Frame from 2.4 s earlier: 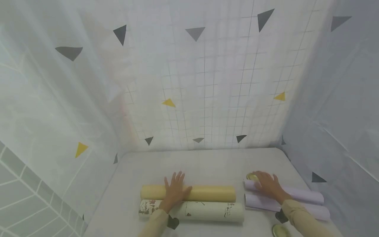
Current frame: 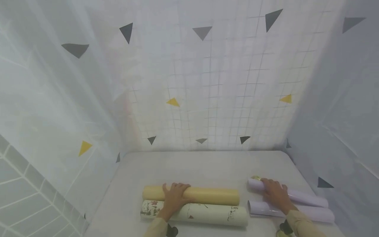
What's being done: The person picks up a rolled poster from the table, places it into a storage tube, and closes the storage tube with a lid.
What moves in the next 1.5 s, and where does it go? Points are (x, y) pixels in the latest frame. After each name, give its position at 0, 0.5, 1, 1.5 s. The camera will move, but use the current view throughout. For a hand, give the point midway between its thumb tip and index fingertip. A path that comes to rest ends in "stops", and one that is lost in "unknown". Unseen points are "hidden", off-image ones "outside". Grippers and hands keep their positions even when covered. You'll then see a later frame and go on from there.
rolled lavender-white poster: (287, 194) (285, 194) (279, 193) (273, 190)
right hand: (268, 187) (265, 186) (258, 185) (252, 184)

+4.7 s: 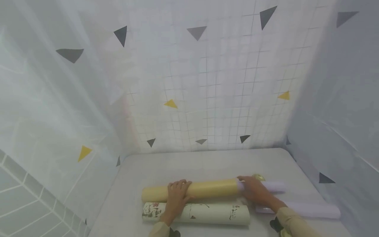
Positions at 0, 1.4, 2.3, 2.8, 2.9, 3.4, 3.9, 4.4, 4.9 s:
rolled lavender-white poster: (247, 186) (241, 185) (241, 185) (239, 186) (239, 187) (241, 187) (240, 185) stops
right hand: (244, 184) (243, 184) (252, 185) (242, 185) (242, 185) (253, 186) (248, 185) (242, 184) (239, 188)

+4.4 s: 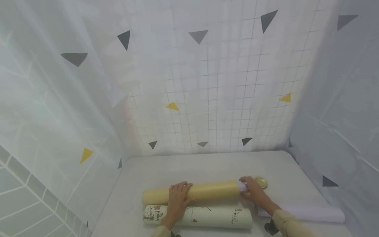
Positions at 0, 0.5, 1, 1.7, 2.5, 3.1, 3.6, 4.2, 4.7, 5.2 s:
round gold lid: (261, 182) (261, 182) (261, 182) (261, 182) (261, 182) (261, 182) (258, 186) (256, 190) (255, 191) (249, 188)
right hand: (244, 187) (242, 191) (236, 189) (236, 189) (242, 182) (249, 185) (254, 189) (261, 190) (258, 190) (252, 185)

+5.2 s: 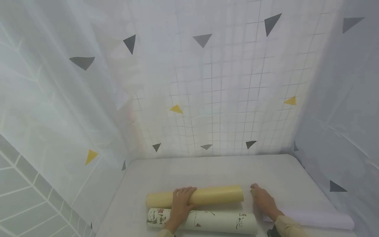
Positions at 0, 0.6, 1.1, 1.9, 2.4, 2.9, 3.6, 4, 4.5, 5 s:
right hand: (256, 189) (251, 187) (249, 187) (243, 183) (241, 183) (237, 183) (237, 183) (236, 183) (236, 182) (234, 185)

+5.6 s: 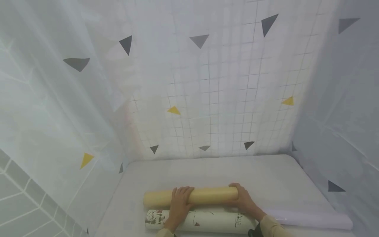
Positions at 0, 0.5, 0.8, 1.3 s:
right hand: (231, 193) (231, 192) (234, 187) (250, 181)

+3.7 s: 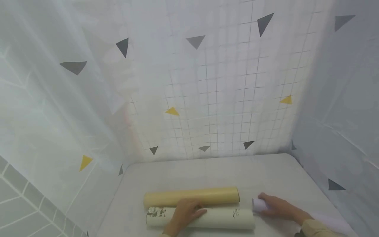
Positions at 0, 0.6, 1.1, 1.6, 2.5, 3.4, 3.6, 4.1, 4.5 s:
white patterned storage tube: (200, 218) (200, 218) (199, 215) (198, 213) stops
rolled lavender-white poster: (302, 217) (298, 216) (298, 216) (296, 217) stops
left hand: (208, 210) (211, 218) (212, 215) (211, 214) (210, 213) stops
right hand: (263, 206) (256, 206) (256, 210) (255, 209) (255, 208) (253, 203) (253, 203) (250, 204) (253, 206)

